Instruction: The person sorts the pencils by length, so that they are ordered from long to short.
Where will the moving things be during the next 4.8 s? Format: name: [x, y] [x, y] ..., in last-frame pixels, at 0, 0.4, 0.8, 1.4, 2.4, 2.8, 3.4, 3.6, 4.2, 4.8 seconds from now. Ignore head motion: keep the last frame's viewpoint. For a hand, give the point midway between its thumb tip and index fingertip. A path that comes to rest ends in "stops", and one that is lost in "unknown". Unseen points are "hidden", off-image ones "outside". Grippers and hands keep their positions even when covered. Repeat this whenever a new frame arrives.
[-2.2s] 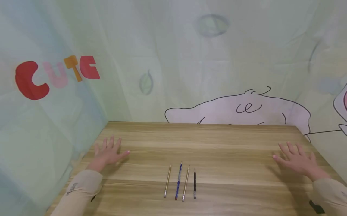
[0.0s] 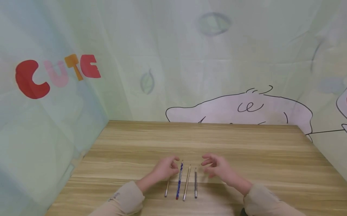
blue patterned pencil: [180, 179] [180, 179] [180, 179] [180, 180] [179, 180] [180, 180] [179, 180] [180, 177] [195, 165] [206, 170]
longer yellow pencil: [187, 182] [187, 182] [186, 182] [186, 182] [188, 182] [188, 182] [188, 182] [190, 179] [202, 166] [211, 170]
left hand: [173, 164] [175, 170] [176, 173] [176, 176] [175, 176] [175, 176] [175, 175] [177, 172] [189, 161] [200, 165]
right hand: [196, 161] [185, 168] [181, 172] [179, 173] [179, 173] [179, 174] [178, 173] [180, 169] [193, 158] [203, 160]

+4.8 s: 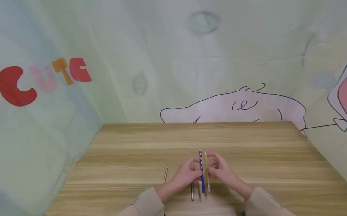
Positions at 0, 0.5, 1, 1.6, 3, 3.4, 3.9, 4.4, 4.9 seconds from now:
blue patterned pencil: [202, 171] [206, 169] [207, 153] [205, 147] stops
longer yellow pencil: [207, 171] [210, 170] [217, 162] [223, 163] [219, 145] [215, 141] [210, 146] [209, 148] [209, 149]
left hand: [196, 166] [200, 164] [200, 148] [199, 144] stops
right hand: [198, 161] [201, 160] [209, 154] [215, 155] [211, 138] [207, 133] [203, 139] [201, 141] [200, 144]

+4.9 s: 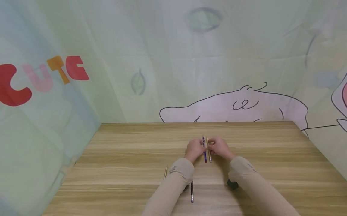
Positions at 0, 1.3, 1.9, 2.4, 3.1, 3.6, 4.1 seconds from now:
shorter yellow pencil: [165, 173] [165, 173] [165, 173] [165, 173] [165, 173] [164, 186] [164, 185]
left hand: [199, 146] [195, 143] [182, 138] [168, 151] [161, 169] [161, 175] [161, 176]
right hand: [200, 144] [203, 142] [202, 142] [192, 160] [185, 176] stops

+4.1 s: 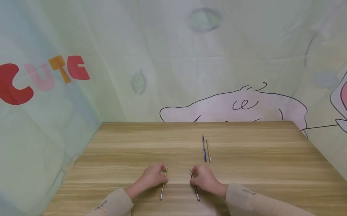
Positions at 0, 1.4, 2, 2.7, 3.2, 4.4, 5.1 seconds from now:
shorter yellow pencil: [164, 182] [176, 170] [188, 166] [192, 170] [197, 170] [214, 145] [215, 150]
short black pencil: [195, 185] [197, 171] [195, 167] [197, 172] [202, 172] [229, 175] [231, 175]
left hand: [161, 175] [172, 163] [182, 160] [187, 164] [191, 163] [206, 141] [209, 145]
right hand: [184, 177] [188, 164] [188, 160] [189, 164] [194, 165] [220, 165] [223, 165]

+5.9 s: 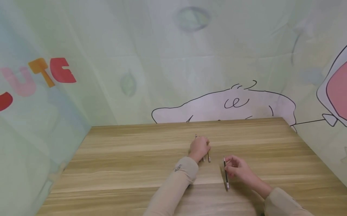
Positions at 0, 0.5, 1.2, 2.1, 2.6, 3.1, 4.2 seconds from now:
short black pencil: [226, 173] [227, 172] [219, 148] [212, 149] stops
left hand: [203, 144] [200, 144] [200, 144] [200, 145] [200, 144] [200, 144] [195, 147]
right hand: [218, 165] [219, 164] [212, 141] [204, 142] [203, 143] [204, 144] [212, 150]

